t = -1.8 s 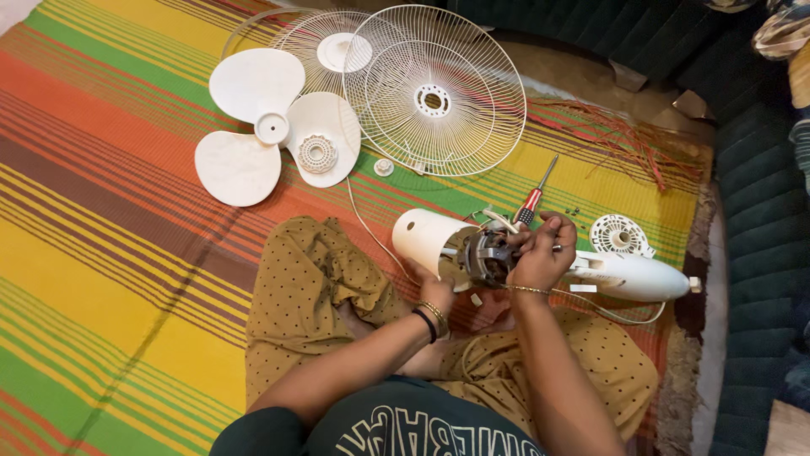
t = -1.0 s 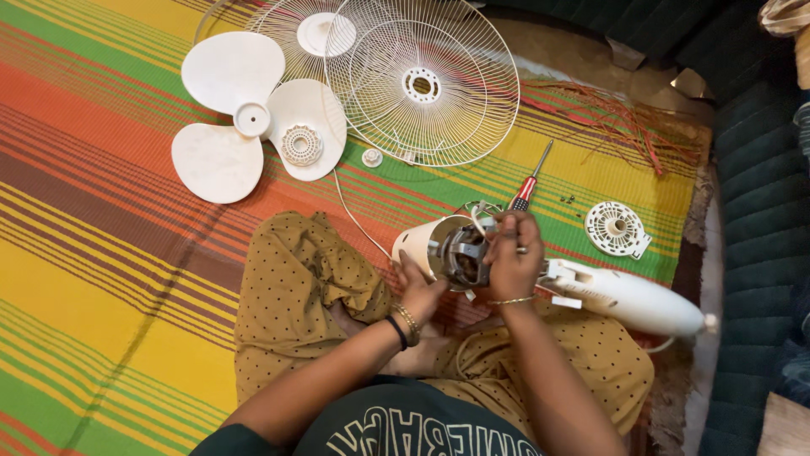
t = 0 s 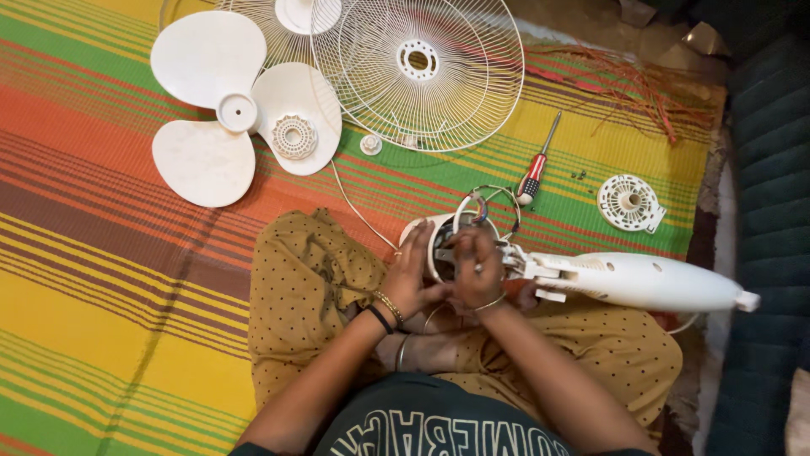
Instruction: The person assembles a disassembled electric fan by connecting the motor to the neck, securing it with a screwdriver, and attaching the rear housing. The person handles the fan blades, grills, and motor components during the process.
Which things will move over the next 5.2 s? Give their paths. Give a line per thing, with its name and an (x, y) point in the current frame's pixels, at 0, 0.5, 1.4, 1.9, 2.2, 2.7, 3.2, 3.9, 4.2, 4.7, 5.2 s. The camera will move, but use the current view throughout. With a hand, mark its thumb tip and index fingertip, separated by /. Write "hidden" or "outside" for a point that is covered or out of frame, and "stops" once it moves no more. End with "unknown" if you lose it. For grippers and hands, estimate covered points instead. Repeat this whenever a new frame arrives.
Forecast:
white cylindrical rear motor housing: (423, 241) (400, 230) (363, 183) stops
left hand: (449, 290)/(428, 225) (402, 269)/(403, 204) (464, 227)/(499, 226) (447, 225)/(488, 235) (443, 210)/(485, 208) (458, 214)/(470, 204) (450, 218)/(451, 193) (445, 229)/(441, 203) (464, 251)/(452, 197) (466, 259)/(418, 197) (456, 270)/(452, 212)
right hand: (463, 236)/(453, 240) (645, 224)/(614, 224) (570, 213)/(543, 221) (490, 303)/(514, 218) (518, 269)/(535, 212) (528, 258)/(551, 205) (524, 253)/(549, 191) (511, 263)/(546, 204) (532, 234)/(534, 216) (507, 232)/(494, 225) (488, 277)/(477, 271)

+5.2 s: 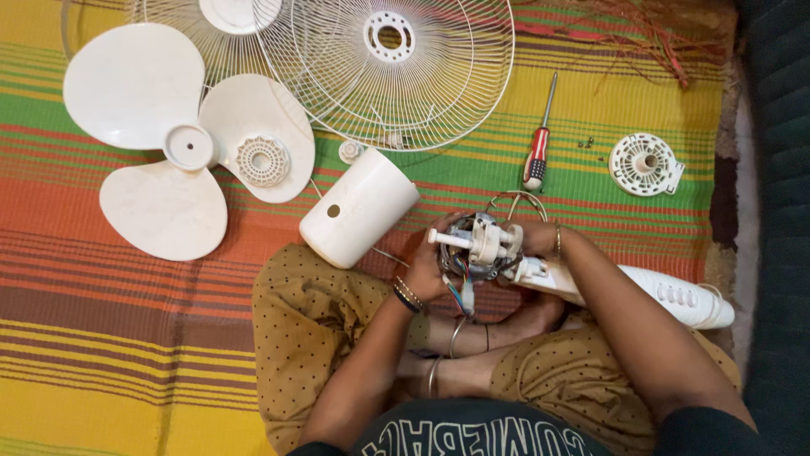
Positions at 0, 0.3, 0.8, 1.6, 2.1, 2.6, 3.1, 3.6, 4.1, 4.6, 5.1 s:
left hand: (473, 278)/(457, 215) (476, 278)/(458, 213) (469, 275)/(452, 211) (467, 280)/(460, 220) (454, 261)/(458, 212) (433, 260)/(457, 246) (430, 265)/(455, 259) (492, 332)/(526, 278) (692, 405)/(700, 320) (655, 329)/(638, 290) (563, 330)/(568, 300)
right hand: (501, 259)/(488, 252) (511, 236)/(496, 235) (514, 226)/(514, 211) (482, 282)/(482, 271) (486, 275)/(487, 261) (500, 271)/(507, 237) (497, 318)/(510, 282) (491, 332)/(546, 324) (525, 324)/(600, 324) (545, 347)/(622, 345) (552, 346)/(613, 327)

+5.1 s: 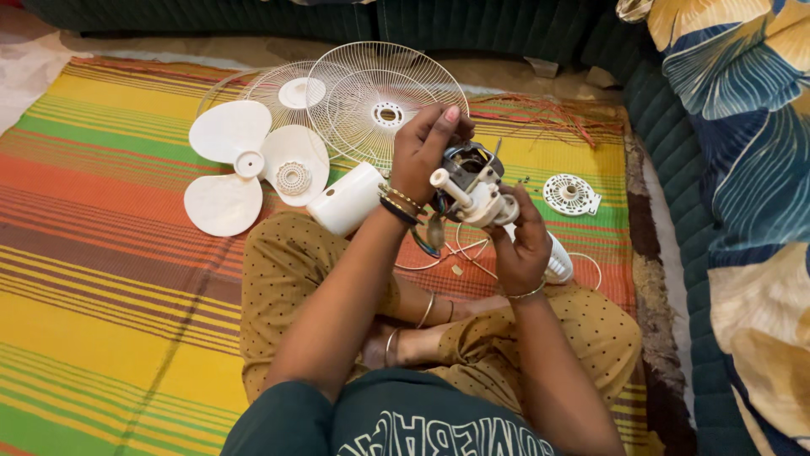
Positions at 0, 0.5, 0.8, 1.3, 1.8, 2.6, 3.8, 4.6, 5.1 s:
left hand: (452, 111)/(466, 126) (464, 123)/(479, 126) (433, 116)/(446, 117) (389, 120)/(401, 115) (383, 121)/(397, 120) (397, 181)/(403, 185) (384, 182)/(398, 184) (397, 187)/(400, 186) (406, 191)/(408, 197)
right hand: (487, 222)/(517, 186) (515, 212)/(529, 179) (492, 213)/(496, 174) (494, 203)/(490, 143) (432, 205)/(442, 169) (431, 225)/(440, 200) (414, 258)/(413, 254) (431, 224)/(426, 229) (453, 217)/(460, 224)

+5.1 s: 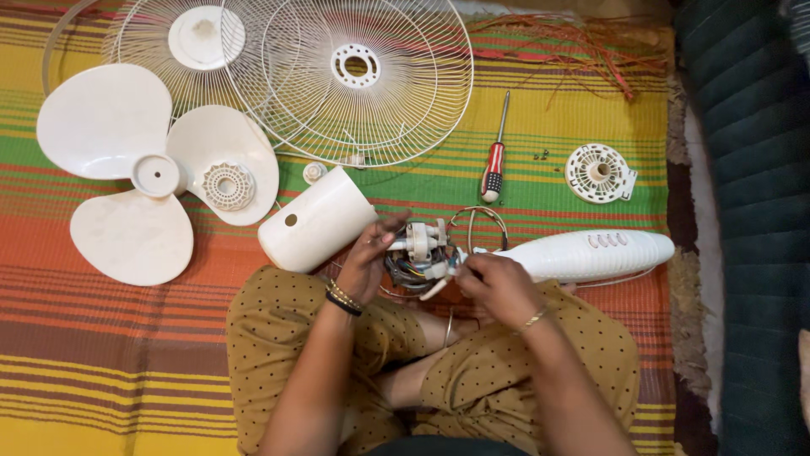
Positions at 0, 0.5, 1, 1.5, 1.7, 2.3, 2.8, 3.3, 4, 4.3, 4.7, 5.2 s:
left hand: (388, 237)/(390, 238) (401, 277)/(402, 262) (404, 273)/(420, 250) (385, 240)/(419, 230) (377, 223)/(411, 218) (376, 212)/(405, 229) (373, 207)/(399, 221) (370, 208)/(397, 218) (366, 226)/(415, 205) (383, 256)/(431, 225) (405, 284)/(446, 229) (442, 327)/(478, 260)
right hand: (458, 274)/(467, 275) (471, 277)/(479, 282) (451, 284)/(463, 282) (451, 278)/(459, 269) (444, 276)/(446, 252) (430, 278)/(446, 248) (426, 273)/(433, 257) (438, 258)/(436, 238) (409, 300)/(409, 297) (470, 284)/(476, 277) (514, 311)/(519, 305) (553, 339)/(552, 331)

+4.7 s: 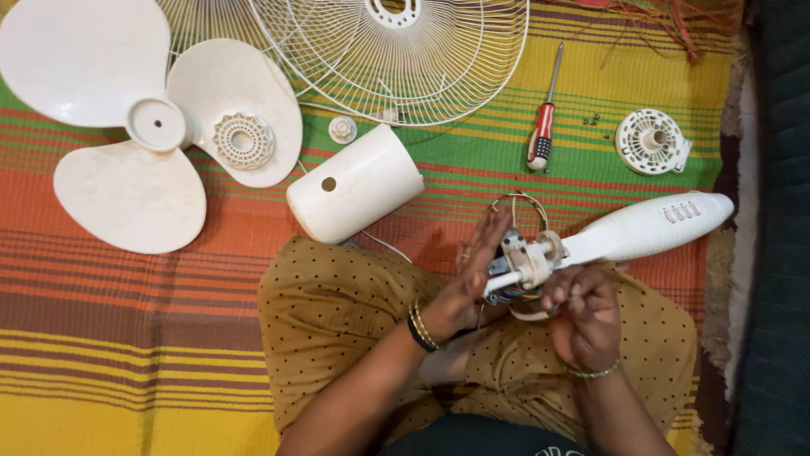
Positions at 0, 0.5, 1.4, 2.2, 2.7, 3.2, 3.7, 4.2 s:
left hand: (477, 278)/(506, 215) (520, 324)/(540, 249) (492, 298)/(500, 233) (469, 236)/(479, 192) (483, 251)/(490, 195) (472, 211)/(490, 185) (460, 202)/(481, 178) (469, 207)/(484, 179)
right hand: (574, 302)/(577, 295) (610, 329)/(605, 320) (566, 311)/(562, 304) (485, 294)/(488, 285) (490, 269)/(513, 258) (489, 271)/(548, 242) (478, 285)/(514, 258) (524, 231)/(524, 222)

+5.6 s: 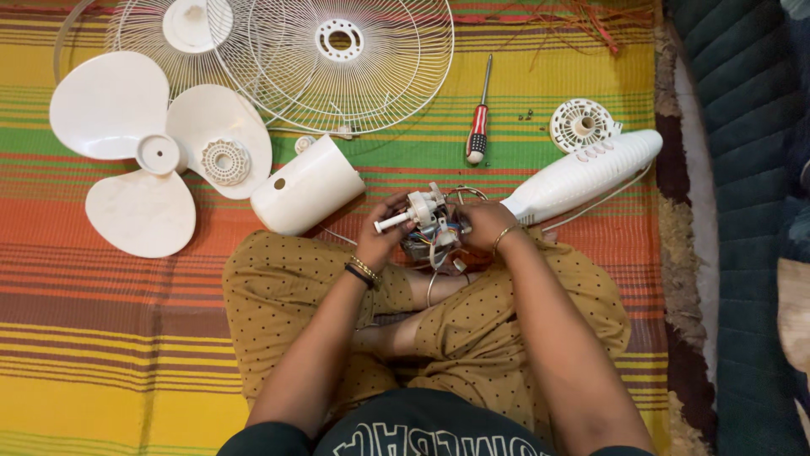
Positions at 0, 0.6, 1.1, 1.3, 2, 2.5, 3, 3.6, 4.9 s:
left hand: (414, 226)/(408, 193) (412, 162)/(433, 134) (412, 164)/(431, 136) (402, 160)/(408, 143) (360, 156)/(365, 145) (357, 148)/(363, 139) (359, 147)/(366, 138) (359, 147)/(365, 136) (389, 136)/(395, 134)
right hand: (460, 240)/(458, 216) (457, 196)/(469, 184) (451, 200)/(470, 175) (458, 199)/(463, 176) (430, 199)/(436, 180) (419, 222)/(412, 198) (416, 223)/(415, 199) (409, 223)/(413, 198) (440, 206)/(455, 186)

